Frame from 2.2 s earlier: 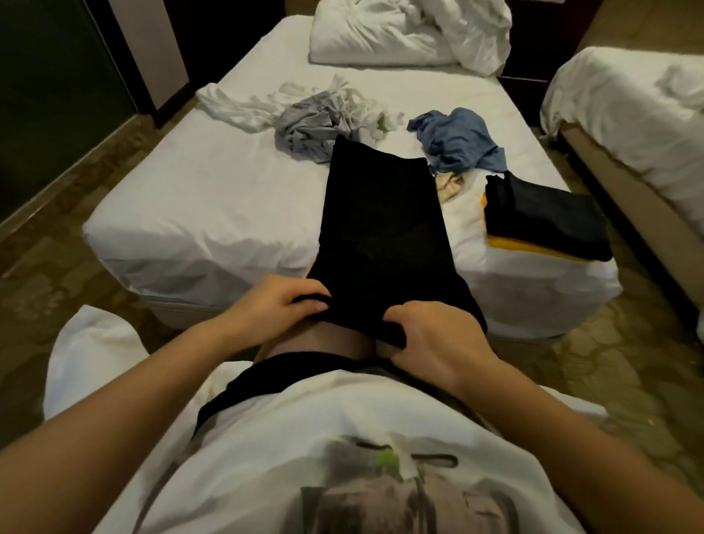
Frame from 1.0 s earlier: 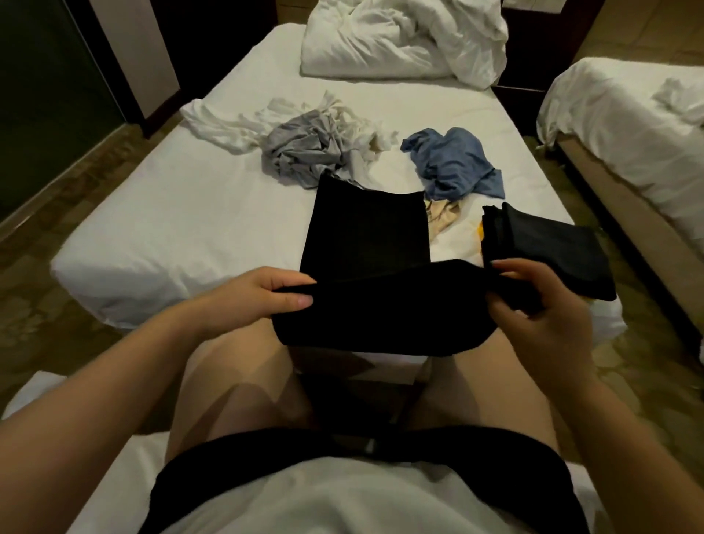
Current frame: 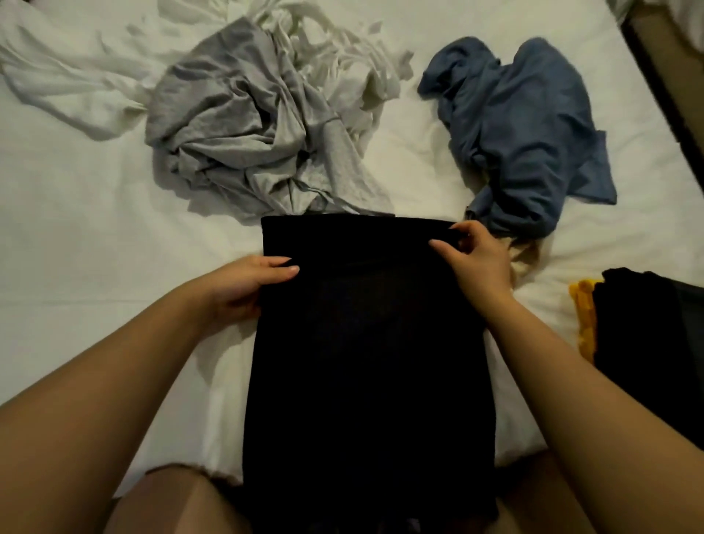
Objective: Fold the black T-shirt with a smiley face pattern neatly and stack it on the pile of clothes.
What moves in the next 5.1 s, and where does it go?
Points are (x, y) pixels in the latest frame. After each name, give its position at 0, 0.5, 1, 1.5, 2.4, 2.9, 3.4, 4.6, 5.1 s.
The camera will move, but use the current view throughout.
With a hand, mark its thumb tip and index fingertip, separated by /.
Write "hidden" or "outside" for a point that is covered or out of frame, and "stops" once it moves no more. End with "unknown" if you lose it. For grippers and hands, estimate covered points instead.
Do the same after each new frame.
black T-shirt: (372, 363) (369, 373) (376, 412) outside outside (371, 378) (365, 347) (368, 376) outside
left hand: (300, 275)/(315, 273) (292, 393)/(247, 349) (276, 524)/(264, 467) outside outside (262, 326)/(266, 317) (268, 284)/(271, 307) (298, 373)/(279, 325) (643, 384)/(649, 326)
right hand: (431, 238)/(448, 229) (447, 377)/(489, 330) (472, 521)/(482, 468) outside outside (480, 301)/(475, 311) (457, 271)/(466, 280) (442, 348)/(458, 308) outside

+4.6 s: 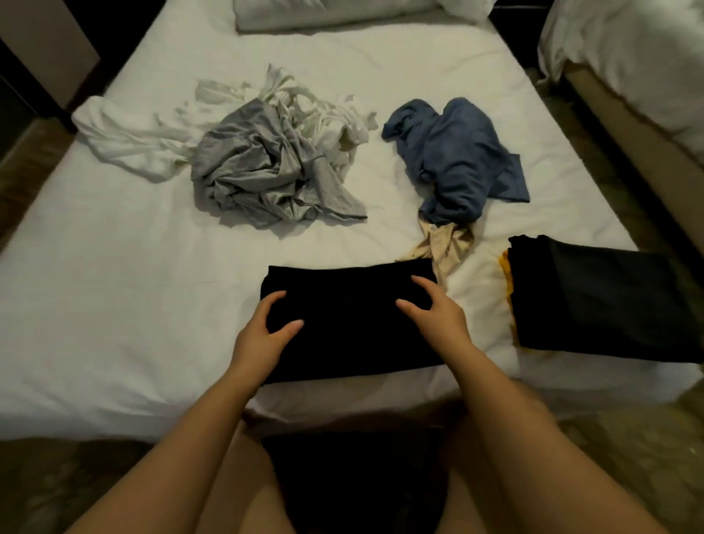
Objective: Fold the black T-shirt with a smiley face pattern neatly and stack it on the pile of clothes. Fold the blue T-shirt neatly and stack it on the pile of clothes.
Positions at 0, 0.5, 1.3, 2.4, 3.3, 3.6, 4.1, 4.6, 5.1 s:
black T-shirt: (350, 322) hidden outside hidden hidden hidden hidden hidden hidden
blue T-shirt: (455, 157) (455, 157) (455, 157) (455, 157) (457, 156) (458, 143) (468, 180) (360, 174) (295, 184)
left hand: (300, 316)/(286, 288) (489, 269)/(481, 233) (578, 276)/(583, 240) (469, 283)/(451, 222) (362, 219)/(357, 190) (376, 219)/(367, 195) (377, 154)/(377, 169) (206, 49)/(230, 80) (25, 26)/(21, 21)
right hand: (399, 296)/(412, 273) (635, 267)/(640, 238) (657, 267)/(669, 243) (536, 271)/(534, 242) (461, 210)/(460, 203) (471, 161)/(465, 161) (390, 144)/(406, 102) (431, 90)/(417, 105) (440, 102)/(430, 100)

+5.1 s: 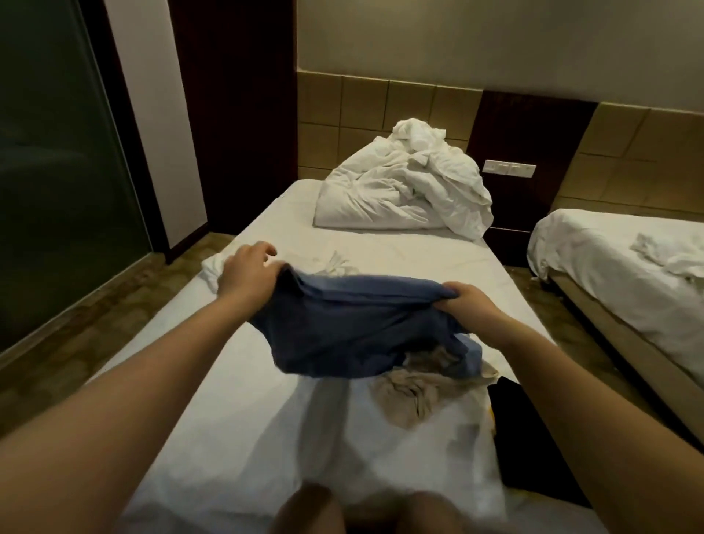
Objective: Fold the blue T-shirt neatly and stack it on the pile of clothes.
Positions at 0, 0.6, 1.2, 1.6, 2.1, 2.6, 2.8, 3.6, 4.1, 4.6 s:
blue T-shirt: (352, 327) (351, 380) (389, 380) (348, 367) (352, 369) (369, 382) (364, 376) (377, 361) (399, 359) (411, 372)
left hand: (280, 256)/(273, 251) (355, 269)/(341, 258) (383, 342)/(386, 338) (365, 259)/(371, 263) (363, 269)/(359, 266) (402, 319)/(397, 243) (386, 278)/(387, 269) (387, 283)/(390, 293) (395, 222)/(401, 235) (446, 229)/(473, 230)
right hand: (435, 301)/(430, 300) (368, 369)/(366, 374) (410, 288)/(401, 291) (366, 346)/(365, 352) (383, 299)/(377, 290) (392, 268)/(379, 270) (391, 298)/(399, 284) (443, 277)/(435, 291) (438, 233)/(426, 231) (434, 247)/(473, 246)

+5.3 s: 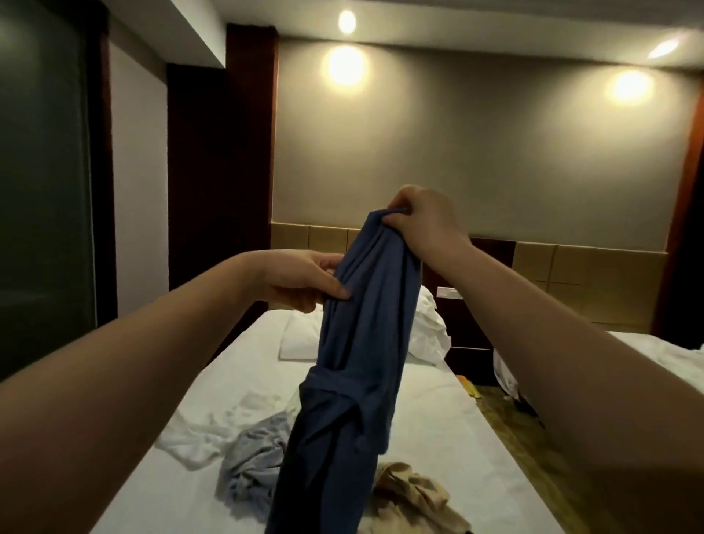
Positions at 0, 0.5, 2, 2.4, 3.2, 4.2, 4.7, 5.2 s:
blue T-shirt: (352, 374) (369, 405) (360, 452) (361, 454) (358, 395) outside outside outside
left hand: (352, 298)/(373, 278) (339, 357)/(340, 349) (284, 297)/(292, 323) (285, 312)/(280, 322) (276, 226)/(278, 237) (352, 424)/(359, 444) (374, 423)/(369, 435) (351, 421)/(365, 425)
right hand: (383, 211)/(385, 207) (403, 232)/(396, 221) (450, 293)/(446, 307) (450, 313)/(440, 326) (479, 233)/(478, 236) (355, 439)/(346, 446) (370, 436)/(346, 432) (351, 414)/(354, 397)

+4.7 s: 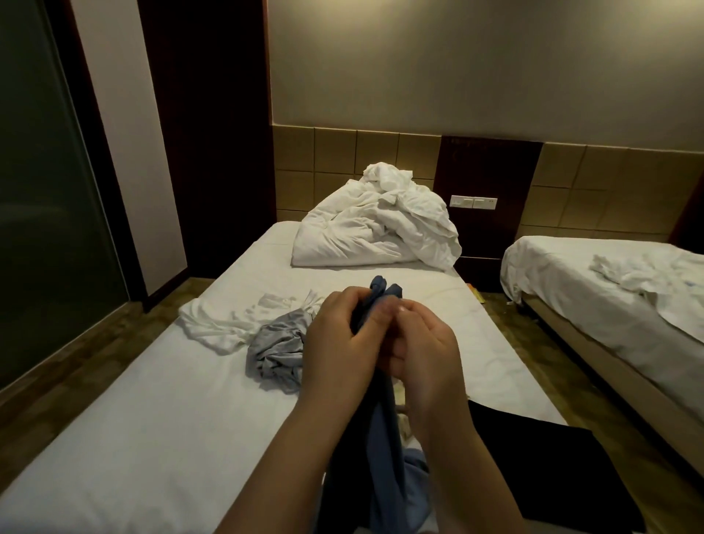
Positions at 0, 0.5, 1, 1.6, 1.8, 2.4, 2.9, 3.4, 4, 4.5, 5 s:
blue T-shirt: (374, 440) (360, 421) (359, 373) (384, 355) (381, 347) (348, 297) (381, 308) (366, 349) (366, 360) (363, 362) (392, 349)
left hand: (396, 291)/(390, 303) (371, 292)/(386, 293) (355, 291)/(355, 256) (361, 320)/(348, 344) (327, 298)/(325, 297) (307, 165)/(323, 175) (294, 194)/(306, 202) (355, 212)/(357, 216) (372, 232)/(382, 235) (389, 259)/(392, 267) (311, 284)/(311, 281)
right hand: (390, 307)/(366, 303) (371, 285)/(374, 269) (366, 217)/(373, 223) (388, 191)/(393, 190) (402, 227)/(414, 208) (462, 174)/(456, 170) (447, 172)/(436, 176) (396, 219)/(392, 226) (412, 269)/(415, 256) (371, 279)/(373, 241) (421, 239)/(424, 245)

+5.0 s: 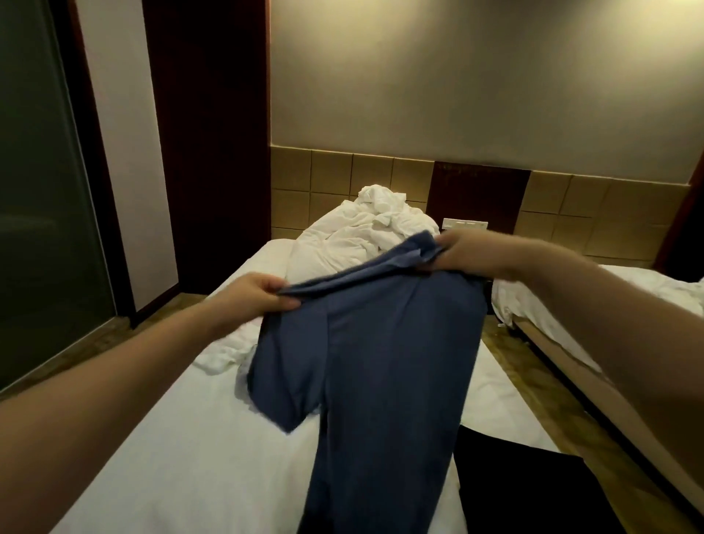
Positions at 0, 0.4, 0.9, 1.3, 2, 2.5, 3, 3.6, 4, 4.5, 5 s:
blue T-shirt: (385, 374) (376, 325) (401, 331) (389, 373) (394, 347) (373, 357) (382, 259) outside outside outside outside
left hand: (306, 307)/(307, 304) (309, 216)/(311, 225) (309, 213)/(309, 225) (303, 228)/(300, 238) (279, 275)/(283, 270) (304, 272)/(304, 268) (305, 218)/(299, 220) outside outside outside (288, 489)/(295, 483)
right hand: (414, 266)/(417, 271) (435, 195)/(430, 199) (427, 224)/(429, 220) (441, 246)/(440, 233) (460, 281)/(454, 275) (422, 246)/(425, 245) (438, 199)/(436, 207) outside outside outside (391, 514)/(405, 533)

